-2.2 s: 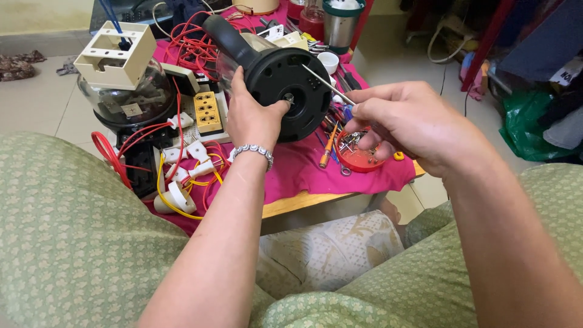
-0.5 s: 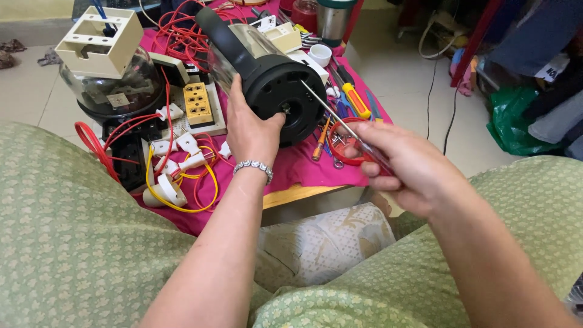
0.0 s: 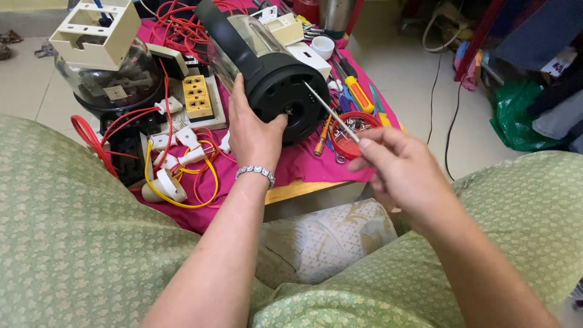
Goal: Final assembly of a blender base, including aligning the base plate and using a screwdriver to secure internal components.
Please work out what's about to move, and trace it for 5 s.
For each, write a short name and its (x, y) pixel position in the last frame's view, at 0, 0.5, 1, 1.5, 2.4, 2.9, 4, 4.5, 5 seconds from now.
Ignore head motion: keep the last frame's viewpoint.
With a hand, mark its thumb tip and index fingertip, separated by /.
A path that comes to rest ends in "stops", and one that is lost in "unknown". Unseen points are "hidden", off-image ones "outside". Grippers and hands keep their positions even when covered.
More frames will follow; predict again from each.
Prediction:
long screwdriver with red handle: (353, 137) (350, 148) (349, 153) (351, 152) (348, 161) (347, 160) (347, 156) (345, 162) (345, 160)
left hand: (281, 118)/(239, 74) (280, 128)/(240, 85) (280, 128)/(239, 84) (280, 129)/(239, 86) (279, 130)/(239, 86) (278, 131)/(238, 87) (274, 135)/(237, 90) stops
right hand: (366, 141)/(354, 136) (359, 155)/(350, 158) (351, 164)/(347, 156) (352, 168)/(345, 149) (345, 172)/(344, 161) (348, 163)/(349, 170) (362, 148)/(344, 155) (359, 162)/(340, 166) (356, 163)/(341, 163)

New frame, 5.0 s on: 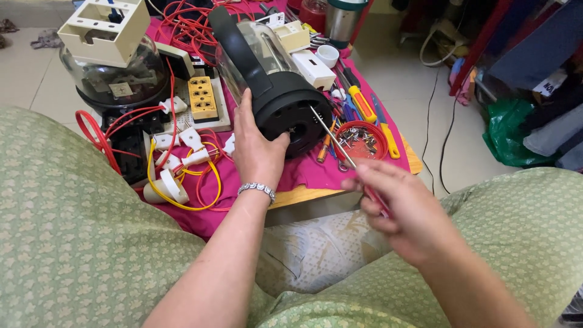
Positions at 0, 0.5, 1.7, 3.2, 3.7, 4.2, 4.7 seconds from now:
long screwdriver with red handle: (353, 164) (355, 164) (352, 163) (323, 116) (329, 124) (327, 126) (333, 136)
left hand: (281, 138)/(246, 91) (280, 138)/(246, 91) (279, 138)/(245, 90) (264, 117)/(254, 57) (294, 105)/(218, 87) (289, 126)/(241, 115) (299, 143)/(254, 127)
right hand: (364, 167)/(348, 167) (358, 173)/(354, 162) (364, 163)/(342, 157) (294, 121)/(305, 111) (303, 114)/(313, 123) (294, 125)/(310, 129) (300, 139)/(316, 138)

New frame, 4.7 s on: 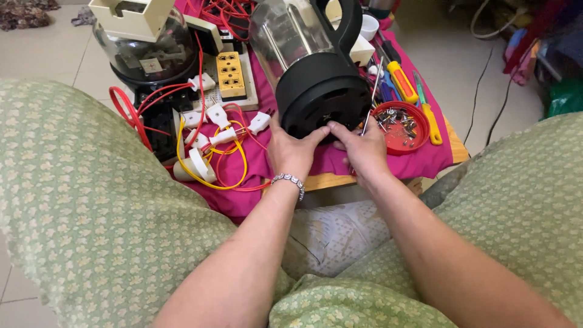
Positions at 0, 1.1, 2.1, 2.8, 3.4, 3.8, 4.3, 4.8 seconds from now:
long screwdriver with red handle: (366, 123) (441, 142) (414, 177) (377, 194) (375, 195) (376, 205) (374, 201) (375, 199)
left hand: (329, 129)/(282, 111) (406, 138)/(407, 138) (378, 149)/(377, 144) (316, 119)/(322, 116) (321, 125)/(327, 121) (325, 129)/(333, 126) (333, 132)/(343, 126) (327, 127)/(337, 131)
right hand: (330, 125)/(348, 124) (426, 148)/(428, 147) (412, 199)/(406, 185) (382, 210)/(380, 199) (381, 208)/(377, 198) (383, 209)/(358, 205) (382, 208)/(361, 203) (383, 207)/(364, 203)

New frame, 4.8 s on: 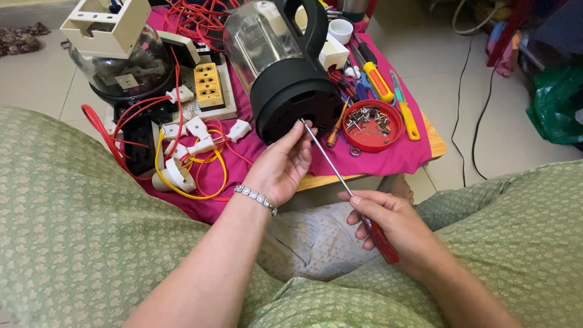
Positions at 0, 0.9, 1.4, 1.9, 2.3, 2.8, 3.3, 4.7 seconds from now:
glass blender jar with black base and handle: (282, 73) (282, 73) (282, 73) (280, 74) (282, 63) (282, 53) (283, 55) (285, 58)
long screwdriver with red handle: (349, 192) (349, 193) (355, 188) (359, 186) (355, 167) (358, 120) (357, 101) (363, 105)
small metal screw: (302, 120) (304, 121) (315, 115) (320, 108) (313, 79) (309, 34) (306, 34) hidden
left hand: (297, 125)/(308, 127) (300, 127)/(310, 125) (282, 131)/(276, 145) (294, 135)/(246, 101) (292, 115)/(244, 82) (294, 87)/(244, 62) (293, 88)/(244, 62) (294, 94)/(244, 65)
right hand: (356, 199)/(339, 197) (357, 200)/(340, 198) (362, 197)/(346, 193) (366, 196)/(349, 192) (362, 194)/(352, 168) (366, 139)/(355, 113) (368, 111)/(353, 97) (360, 118)/(360, 108)

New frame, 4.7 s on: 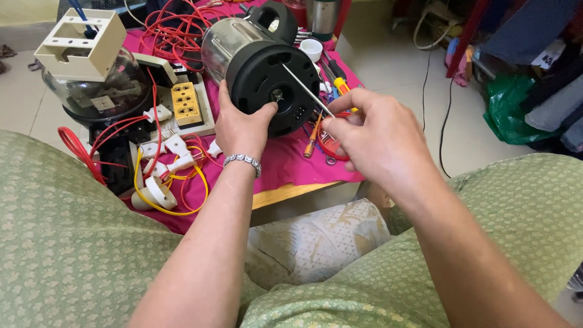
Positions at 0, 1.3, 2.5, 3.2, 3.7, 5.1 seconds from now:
long screwdriver with red handle: (332, 115) (335, 121) (333, 128) (335, 124) (330, 128) (332, 137)
left hand: (271, 108)/(221, 83) (270, 116)/(221, 88) (270, 118)/(221, 89) (271, 113)/(222, 86) (271, 116)/(223, 88) (272, 122)/(224, 93)
right hand: (330, 126)/(330, 118) (354, 122)/(340, 128) (336, 139)/(336, 127) (349, 121)/(338, 126) (346, 127)/(332, 132) (334, 151)/(328, 140)

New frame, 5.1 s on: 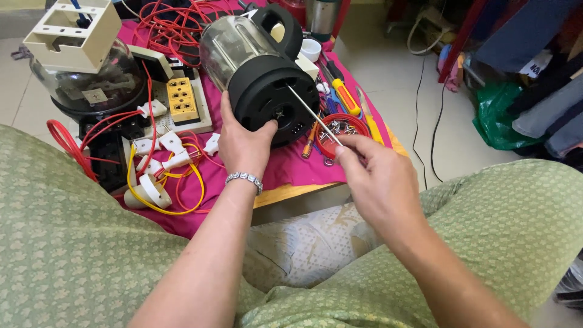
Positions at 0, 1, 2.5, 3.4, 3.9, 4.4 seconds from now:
long screwdriver with red handle: (336, 140) (333, 157) (334, 156) (352, 184) (390, 143) (381, 138)
left hand: (273, 122)/(226, 91) (274, 128)/(228, 95) (271, 133)/(228, 99) (268, 141)/(226, 103) (281, 143)/(247, 84) (349, 145)/(351, 143)
right hand: (338, 154)/(332, 143) (330, 166)/(330, 155) (342, 154)/(328, 152) (352, 197)/(347, 204) (376, 137)/(376, 148) (366, 140)/(370, 142)

